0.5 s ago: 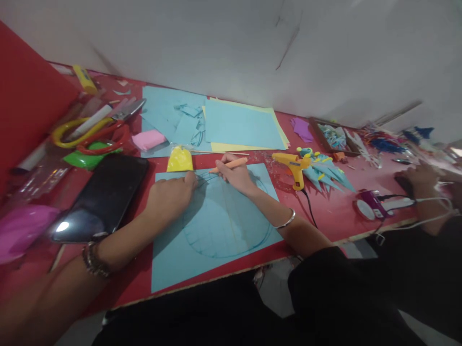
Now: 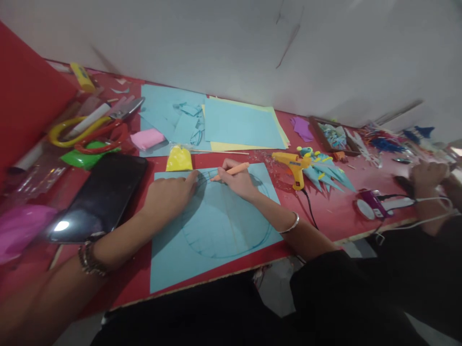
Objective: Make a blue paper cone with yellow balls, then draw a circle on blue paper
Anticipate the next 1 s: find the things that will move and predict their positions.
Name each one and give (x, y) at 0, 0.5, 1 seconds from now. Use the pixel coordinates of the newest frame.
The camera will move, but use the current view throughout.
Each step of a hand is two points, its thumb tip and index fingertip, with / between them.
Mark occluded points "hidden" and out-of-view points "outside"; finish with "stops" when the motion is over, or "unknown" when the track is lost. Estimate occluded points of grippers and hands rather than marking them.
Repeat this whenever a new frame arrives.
orange marker pen: (232, 171) (244, 200) (253, 234)
right hand: (217, 168)/(227, 177) (224, 197)/(237, 206) (232, 236)/(246, 240)

